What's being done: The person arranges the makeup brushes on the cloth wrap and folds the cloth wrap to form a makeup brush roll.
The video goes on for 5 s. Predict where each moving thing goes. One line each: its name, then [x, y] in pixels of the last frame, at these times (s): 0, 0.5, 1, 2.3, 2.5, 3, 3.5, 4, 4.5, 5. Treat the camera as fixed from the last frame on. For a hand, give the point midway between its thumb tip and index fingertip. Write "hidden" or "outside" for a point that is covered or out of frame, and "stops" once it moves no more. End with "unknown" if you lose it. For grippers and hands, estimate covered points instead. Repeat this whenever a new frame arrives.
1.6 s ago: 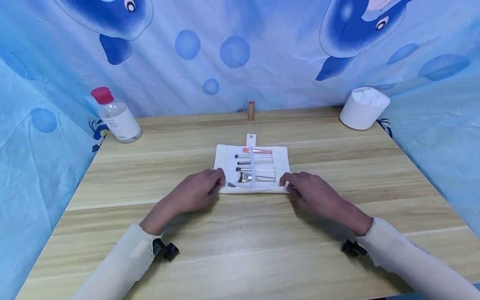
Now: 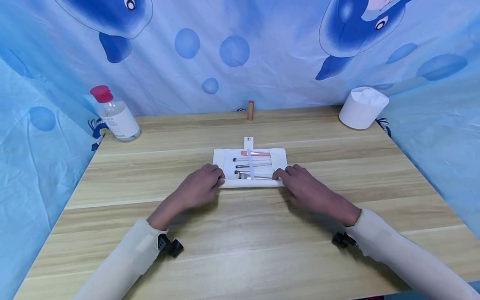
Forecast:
left hand: [217, 183] [218, 181] [220, 185] [221, 171] [222, 168] [221, 170] [217, 175] [217, 164] [218, 171] [216, 167]
right hand: [280, 185] [282, 182] [282, 179] [279, 170] [282, 169] [280, 171] [280, 176] [280, 168] [280, 163] [279, 167]

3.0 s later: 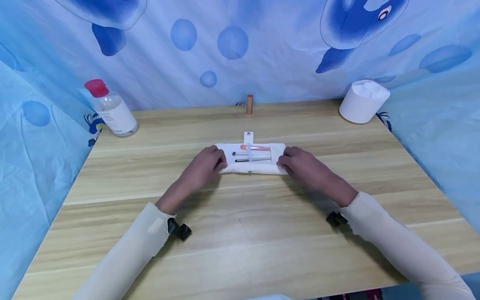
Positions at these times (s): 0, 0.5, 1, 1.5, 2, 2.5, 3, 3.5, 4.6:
left hand: [220, 166] [216, 171] [216, 160] [216, 167] [215, 162] [216, 158] [221, 161] [221, 157] [231, 166]
right hand: [280, 167] [280, 172] [280, 163] [279, 158] [279, 163] [280, 159] [278, 161] [275, 159] [258, 164]

